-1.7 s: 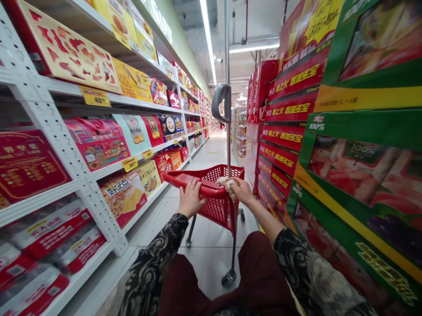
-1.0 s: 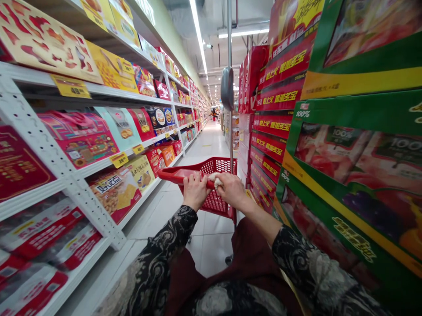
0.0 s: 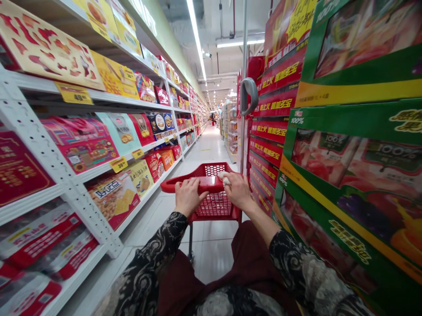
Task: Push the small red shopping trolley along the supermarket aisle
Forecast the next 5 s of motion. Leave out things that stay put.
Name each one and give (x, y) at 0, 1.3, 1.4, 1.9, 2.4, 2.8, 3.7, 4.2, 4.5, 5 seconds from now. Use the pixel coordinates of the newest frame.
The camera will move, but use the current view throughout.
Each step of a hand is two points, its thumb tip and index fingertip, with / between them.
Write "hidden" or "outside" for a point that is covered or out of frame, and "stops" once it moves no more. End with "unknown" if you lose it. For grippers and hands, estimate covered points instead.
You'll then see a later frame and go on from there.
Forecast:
small red shopping trolley: (208, 190) (199, 193) stops
crumpled white cloth: (224, 178) (197, 180) (203, 177) (193, 180) (200, 174) (208, 180) (194, 184) (212, 180) (189, 185) (158, 187)
left hand: (207, 190)/(202, 180) (188, 196)/(193, 181) (185, 196)/(189, 181) (186, 197)/(185, 182) (200, 181)/(201, 170) (208, 183)/(207, 174) (194, 184)/(193, 177) (213, 183)/(213, 175) (189, 187)/(188, 178) (162, 188)/(160, 182)
right hand: (228, 184)/(223, 176) (200, 183)/(196, 174) (205, 181)/(202, 172) (197, 184)/(194, 174) (196, 188)/(199, 170) (210, 193)/(212, 176) (216, 192)/(214, 177) stops

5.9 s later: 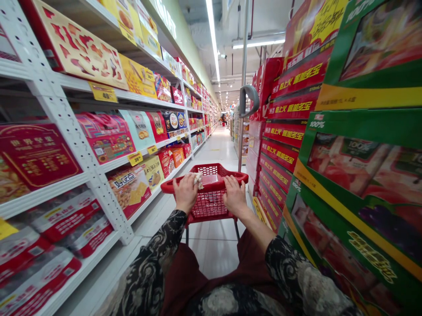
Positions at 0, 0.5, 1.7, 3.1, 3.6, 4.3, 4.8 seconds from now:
crumpled white cloth: (198, 181) (203, 179) (241, 173) (204, 178) (208, 175) (212, 179) (207, 181)
left hand: (197, 182)/(197, 175) (202, 180)/(203, 173) (208, 190)/(204, 178) (205, 193)/(202, 179) (203, 194)/(198, 180) (214, 184)/(212, 174) (205, 184)/(203, 174)
right hand: (226, 193)/(223, 178) (227, 188)/(225, 174) (244, 181)/(243, 173) (211, 187)/(207, 177) (212, 186)/(208, 175) (216, 185)/(214, 172) (223, 179)/(222, 169)

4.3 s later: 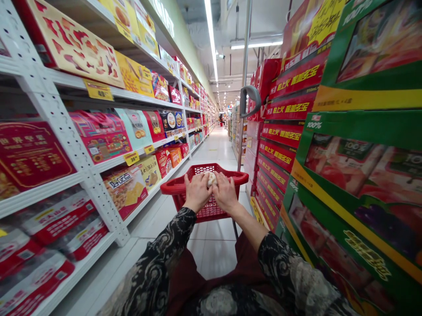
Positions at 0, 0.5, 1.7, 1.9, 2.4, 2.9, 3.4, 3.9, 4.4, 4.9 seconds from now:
crumpled white cloth: (211, 179) (205, 181) (210, 183) (211, 182) (173, 185) (184, 185) (198, 184) (208, 175) (198, 172) (212, 168)
left hand: (212, 184)/(211, 174) (204, 184)/(201, 173) (208, 187)/(211, 176) (207, 188)/(210, 176) (170, 189)/(171, 179) (181, 188)/(182, 178) (193, 189)/(195, 178) (210, 187)/(213, 174) (198, 183)/(195, 172) (198, 187)/(195, 177)
right hand: (215, 185)/(213, 172) (222, 179)/(221, 168) (213, 186)/(211, 177) (215, 185)/(213, 177) (215, 187)/(213, 178) (215, 189)/(212, 180) (214, 189)/(211, 181) (213, 189)/(209, 178) (199, 181)/(197, 173) (215, 174)/(213, 171)

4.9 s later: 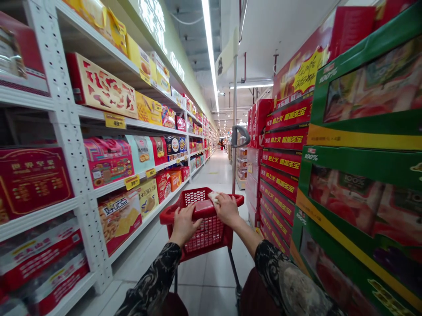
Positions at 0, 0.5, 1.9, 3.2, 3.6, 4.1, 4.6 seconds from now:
small red shopping trolley: (203, 222) (200, 226) (201, 226) (209, 223) (214, 225) (218, 225) (219, 226)
crumpled white cloth: (214, 197) (215, 202) (212, 207) (223, 200) (230, 198) (218, 202) (226, 200)
left hand: (199, 217)/(196, 206) (189, 221)/(188, 210) (202, 226)/(204, 213) (198, 223)/(196, 214) (194, 225)/(192, 217) (204, 226)/(201, 220) (215, 227)/(213, 222)
right hand: (217, 203)/(215, 199) (218, 214)/(213, 207) (218, 218)/(211, 209) (226, 211)/(222, 202) (234, 208)/(229, 200) (225, 211)/(220, 203) (235, 208)/(227, 202)

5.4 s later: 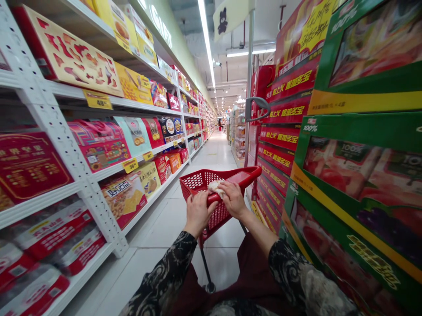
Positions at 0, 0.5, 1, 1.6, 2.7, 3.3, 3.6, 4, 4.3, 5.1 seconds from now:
small red shopping trolley: (212, 200) (207, 195) (197, 197) (194, 203) (196, 203) (194, 203) (194, 204) (191, 206) (191, 207) (194, 205)
crumpled white cloth: (216, 187) (219, 183) (219, 185) (230, 185) (228, 187) (221, 183) (228, 183) (217, 187) (220, 187) (217, 192)
left hand: (214, 201)/(211, 193) (221, 202)/(217, 190) (227, 205)/(222, 186) (217, 209)/(214, 192) (213, 214)/(208, 195) (216, 213)/(212, 194) (204, 212)/(201, 199) (201, 218)/(199, 201) (201, 220)/(200, 202) (216, 194)/(217, 187)
right hand: (224, 194)/(216, 187) (228, 185)/(221, 181) (226, 191)/(220, 186) (235, 189)/(229, 185) (227, 190)/(224, 186) (224, 195)/(218, 187) (227, 186)/(226, 184) (217, 194)/(215, 189) (222, 191)/(220, 187) (219, 204)/(214, 193)

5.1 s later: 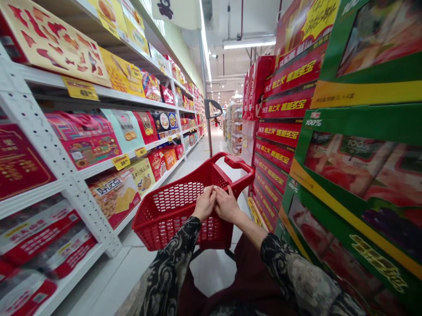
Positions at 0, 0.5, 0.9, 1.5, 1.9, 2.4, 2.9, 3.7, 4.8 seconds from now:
crumpled white cloth: (214, 190) (209, 197) (204, 198) (175, 210) (168, 213) (170, 212) (173, 210) (198, 199) (235, 174)
left hand: (213, 193)/(214, 186) (207, 202)/(208, 193) (201, 204)/(202, 195) (173, 215)/(174, 206) (164, 219)/(166, 208) (167, 218)/(169, 207) (171, 215)/(173, 204) (187, 217)/(191, 201) (187, 218)/(190, 203)
right hand: (216, 204)/(211, 192) (226, 196)/(221, 187) (219, 199)/(215, 191) (216, 201)/(212, 193) (206, 207)/(202, 200) (206, 207)/(202, 201) (211, 202)/(206, 193) (200, 200)/(198, 198) (238, 184)/(233, 176)

